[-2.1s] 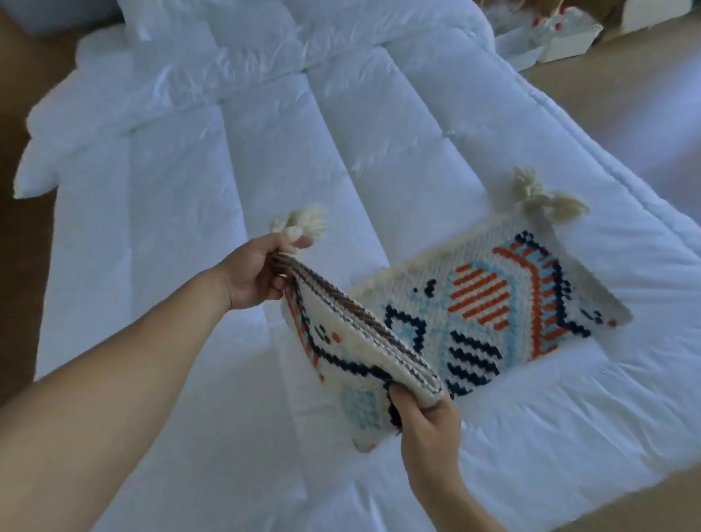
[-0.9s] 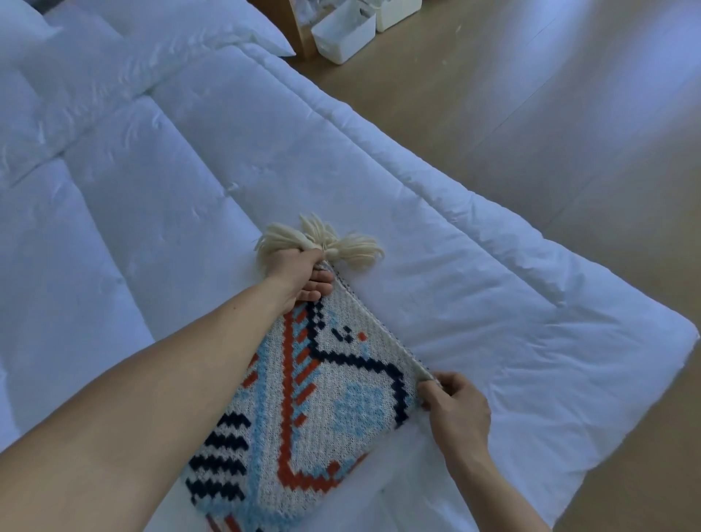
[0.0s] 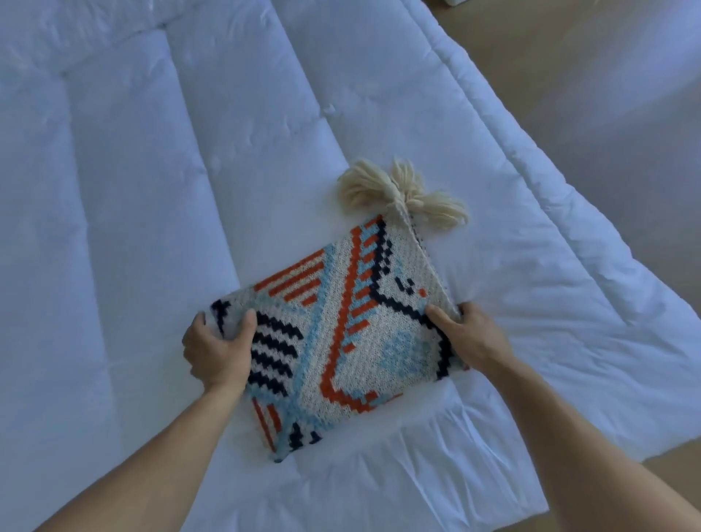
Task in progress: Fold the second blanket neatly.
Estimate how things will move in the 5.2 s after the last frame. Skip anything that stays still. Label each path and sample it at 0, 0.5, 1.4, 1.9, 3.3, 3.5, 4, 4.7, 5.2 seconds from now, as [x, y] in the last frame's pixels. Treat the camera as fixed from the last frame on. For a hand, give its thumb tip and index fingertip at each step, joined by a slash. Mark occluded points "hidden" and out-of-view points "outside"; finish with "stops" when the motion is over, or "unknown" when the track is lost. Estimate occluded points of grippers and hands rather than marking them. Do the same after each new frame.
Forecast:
patterned knit blanket with tassels: [340, 329] [323, 335] [289, 355] [291, 351] [296, 352] [296, 352] [297, 352] [289, 353] [289, 369]
left hand: [257, 310]/[219, 321] [253, 368]/[250, 364] [217, 443]/[181, 405] [195, 463]/[192, 399] [202, 300]/[186, 311] [214, 291]/[207, 296] [209, 292]/[197, 293] [186, 355]/[217, 351] [216, 425]/[233, 397]
right hand: [426, 307]/[451, 321] [416, 317]/[437, 343] [378, 350]/[400, 375] [390, 342]/[411, 366] [374, 236]/[383, 247] [365, 230]/[375, 246] [365, 241]/[374, 258] [363, 287]/[380, 315] [365, 333]/[393, 362]

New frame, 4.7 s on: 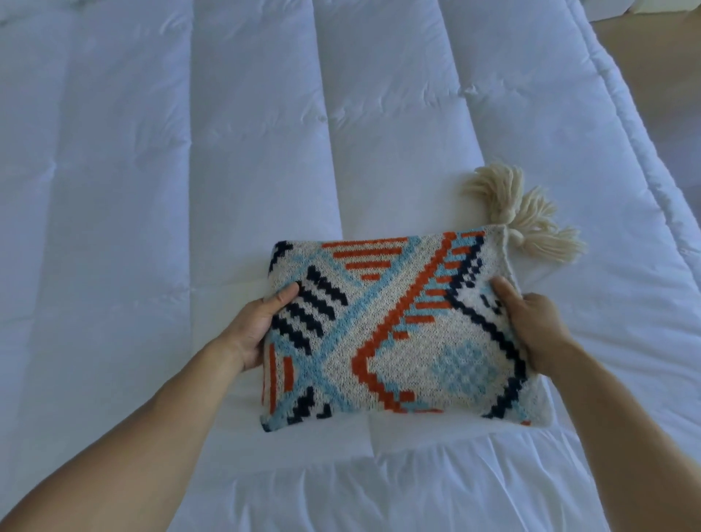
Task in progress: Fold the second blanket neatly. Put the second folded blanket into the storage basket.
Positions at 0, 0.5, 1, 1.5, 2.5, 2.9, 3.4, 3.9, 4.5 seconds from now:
patterned knit blanket with tassels: [396, 326] [391, 341] [395, 338] [394, 344] hidden hidden hidden hidden hidden
left hand: [308, 298]/[313, 303] [323, 378]/[317, 354] [319, 328]/[311, 318] [294, 312]/[297, 311] unknown
right hand: [490, 279]/[490, 312] [487, 327]/[492, 363] [476, 294]/[478, 313] [516, 297]/[507, 301] unknown

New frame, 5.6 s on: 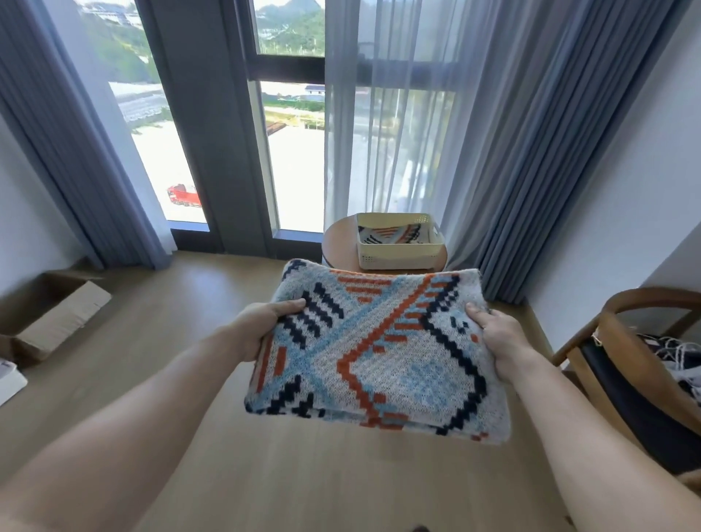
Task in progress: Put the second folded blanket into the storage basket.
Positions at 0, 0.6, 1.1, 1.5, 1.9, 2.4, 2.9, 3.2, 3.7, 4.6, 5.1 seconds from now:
patterned knit blanket with tassels: [378, 349] [418, 251] [390, 211] [359, 206] [351, 214] [396, 223] [399, 228] [400, 221] [396, 237] stops
left hand: [312, 309]/[303, 318] [368, 225]/[358, 238] [352, 192]/[346, 202] [327, 190]/[323, 200] [326, 194]/[321, 204] [370, 209]/[364, 218] [371, 217]/[362, 220] [382, 213]/[371, 203] [379, 231]/[366, 224] [394, 245]/[386, 229] [391, 236]/[380, 222]
right hand: [462, 305]/[461, 315] [477, 216]/[475, 225] [436, 184]/[436, 192] [398, 184]/[400, 191] [386, 202]/[386, 210] [424, 212]/[425, 219] [428, 216]/[433, 222] [414, 215]/[420, 206] [407, 227]/[418, 221] [406, 244]/[405, 231] [403, 232]/[407, 221]

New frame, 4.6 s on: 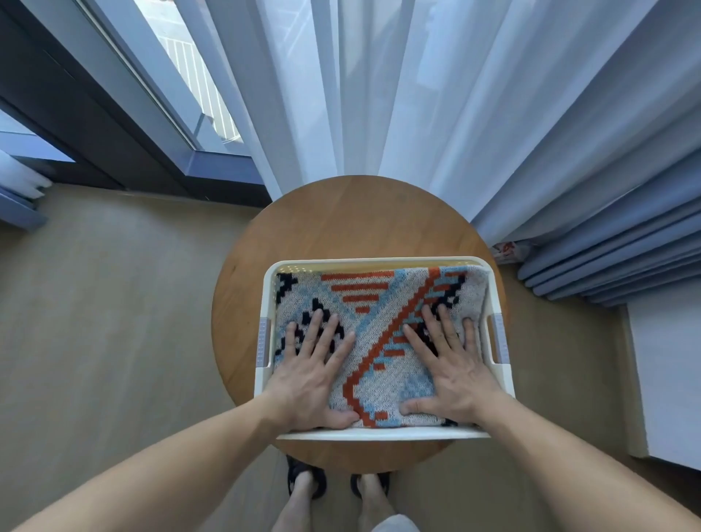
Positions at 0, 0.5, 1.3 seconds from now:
left hand: [362, 413]/[350, 327] [362, 361]/[336, 297] [346, 324]/[327, 272]
right hand: [398, 406]/[407, 321] [397, 353]/[416, 294] [405, 317]/[424, 269]

